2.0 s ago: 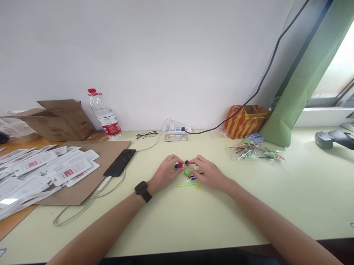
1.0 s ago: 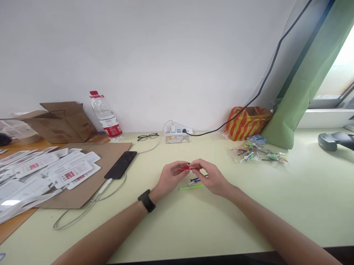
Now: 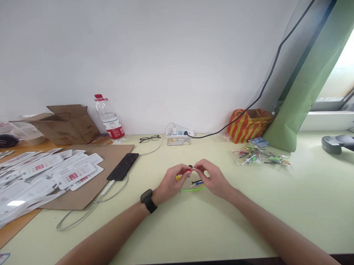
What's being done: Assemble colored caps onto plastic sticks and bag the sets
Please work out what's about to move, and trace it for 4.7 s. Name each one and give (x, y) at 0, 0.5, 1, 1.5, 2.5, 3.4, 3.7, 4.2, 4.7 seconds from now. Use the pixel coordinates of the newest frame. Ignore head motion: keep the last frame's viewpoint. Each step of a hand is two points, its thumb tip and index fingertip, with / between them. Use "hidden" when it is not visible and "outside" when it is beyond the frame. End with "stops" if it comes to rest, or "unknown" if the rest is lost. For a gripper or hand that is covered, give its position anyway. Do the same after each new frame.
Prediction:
red cap: (189, 172) (190, 174) (188, 168) (182, 162) (172, 157) stops
red plastic stick: (189, 172) (189, 177) (189, 169) (182, 162) (173, 156) (175, 157) (175, 157) (173, 156) (173, 154)
black plastic stick: (197, 182) (197, 182) (197, 182) (197, 182) (197, 182) (195, 168) stops
left hand: (191, 173)/(192, 172) (189, 174)/(191, 169) (187, 170)/(188, 166) (180, 164)/(182, 160) (170, 155)/(172, 155) (172, 157)/(173, 158) (172, 158)/(172, 157) (166, 159)/(170, 155) (168, 155)/(171, 156)
right hand: (197, 171)/(195, 173) (198, 167)/(195, 166) (201, 170)/(213, 184) (201, 162)/(204, 176) (209, 177)/(206, 178) (206, 171)/(200, 175) stops

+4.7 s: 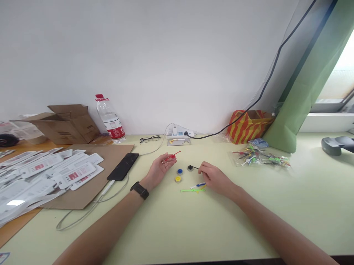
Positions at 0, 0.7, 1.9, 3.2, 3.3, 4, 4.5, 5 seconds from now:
red cap: (173, 156) (175, 165) stops
red plastic stick: (173, 155) (176, 164) stops
black cap: (190, 168) (194, 176) (189, 176) (189, 170) (189, 171) (190, 172) (188, 168) (189, 168)
black plastic stick: (196, 168) (200, 171) (197, 160) (189, 172) (189, 172) (189, 177) (190, 169) (191, 169)
left hand: (169, 155)/(172, 156) (184, 171)/(184, 162) (191, 180)/(191, 178) (192, 174)/(192, 170) (192, 175)/(193, 171) (192, 174)/(190, 176) (188, 170)/(188, 164) (188, 171)/(187, 167)
right hand: (207, 174)/(200, 177) (208, 170)/(208, 174) (203, 166)/(200, 167) (196, 172)/(195, 174) (196, 172)/(195, 175) (195, 169)/(195, 170) (199, 169)/(197, 155) (195, 170)/(199, 177)

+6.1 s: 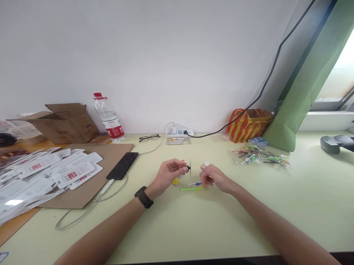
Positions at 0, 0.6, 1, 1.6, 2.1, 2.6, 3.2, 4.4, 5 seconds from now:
black cap: (188, 168) (178, 159) (178, 158) (165, 155) (160, 152) hidden hidden (166, 161) (166, 161)
black plastic stick: (190, 169) (179, 158) (179, 157) (166, 154) (161, 150) (164, 156) hidden (166, 160) (166, 160)
blue cap: (179, 174) (179, 174) (179, 174) (179, 174) (179, 174) (179, 174) (179, 174) (186, 175) (187, 174)
blue plastic stick: (199, 183) (199, 183) (199, 183) (199, 183) (199, 183) (201, 184) (197, 180) (184, 175) (188, 174)
left hand: (188, 170)/(186, 166) (176, 158)/(180, 156) (175, 156)/(179, 155) (166, 153)/(164, 155) (159, 149)/(160, 151) (168, 157)/(168, 156) (180, 174)/(182, 169) (192, 179)/(192, 176) (191, 177)/(194, 176)
right hand: (200, 167)/(204, 182) (202, 162)/(206, 179) (198, 166)/(199, 173) (198, 165)/(200, 174) (198, 166)/(200, 174) (209, 182)/(209, 185) (206, 181)/(206, 183) (193, 175)/(186, 172) (193, 175)/(194, 177)

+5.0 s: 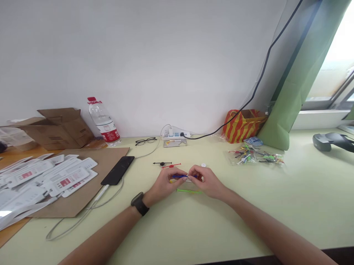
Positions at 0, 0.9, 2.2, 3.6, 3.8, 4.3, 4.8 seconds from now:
white plastic stick: (189, 185) (189, 185) (189, 185) (190, 186) (190, 186) (191, 184) (203, 162)
left hand: (187, 179)/(190, 178) (185, 179)/(187, 175) (184, 174)/(185, 171) (183, 179)/(182, 178) (183, 179)/(181, 178) (179, 180)/(176, 181) (180, 178)/(179, 178)
right hand: (189, 177)/(190, 179) (191, 177)/(192, 179) (195, 168)/(194, 170) (199, 185)/(200, 185) (199, 184)/(200, 185) (201, 181)/(200, 183) (210, 163)/(209, 164)

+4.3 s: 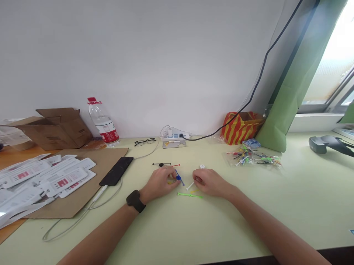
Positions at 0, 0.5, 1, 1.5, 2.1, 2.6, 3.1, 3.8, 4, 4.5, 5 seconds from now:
blue cap: (179, 177) (179, 173) (182, 164) stops
blue plastic stick: (180, 177) (179, 173) (183, 163) stops
white cap: (202, 166) (202, 166) (202, 166) (191, 178) (182, 177) (185, 177) (183, 176) (183, 176) (182, 175) (184, 174) (184, 170)
white plastic stick: (191, 185) (203, 164) (206, 164) (194, 174) (187, 174) (181, 180) (181, 176) (180, 176) (179, 175) (182, 177) (184, 172)
left hand: (179, 181)/(176, 182) (179, 179)/(179, 180) (183, 183)/(185, 178) (186, 190)/(188, 179) (186, 181)/(184, 179) (189, 182)/(190, 177) (187, 180)/(188, 175) (187, 177)/(187, 177) (186, 176)/(184, 176) (181, 170)/(180, 174) (183, 174)/(184, 169)
right hand: (200, 183)/(199, 185) (209, 165)/(209, 166) (214, 165)/(212, 165) (204, 175)/(201, 176) (193, 174)/(191, 176) (188, 178)/(188, 177) (191, 176)/(189, 180) (192, 179)/(185, 183) (191, 179)/(184, 181) (193, 173)/(187, 174) (195, 168)/(192, 154)

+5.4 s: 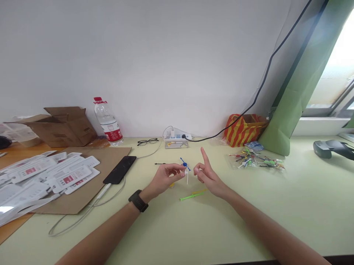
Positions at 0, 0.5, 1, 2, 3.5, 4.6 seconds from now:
white cap: (186, 172) (186, 171) (187, 173) (186, 172) (182, 179) hidden
green plastic stick: (191, 197) (191, 197) (191, 197) (191, 197) (189, 197) (196, 172)
left hand: (185, 175)/(187, 171) (185, 174)/(186, 170) (187, 177)/(187, 173) (185, 174)/(186, 171) (185, 182)/(185, 179) (182, 180)/(187, 179)
right hand: (197, 170)/(202, 150) (197, 169)/(208, 188) (191, 178)/(192, 181) (192, 176)/(196, 187) (196, 199)/(195, 199) (204, 175)/(202, 178)

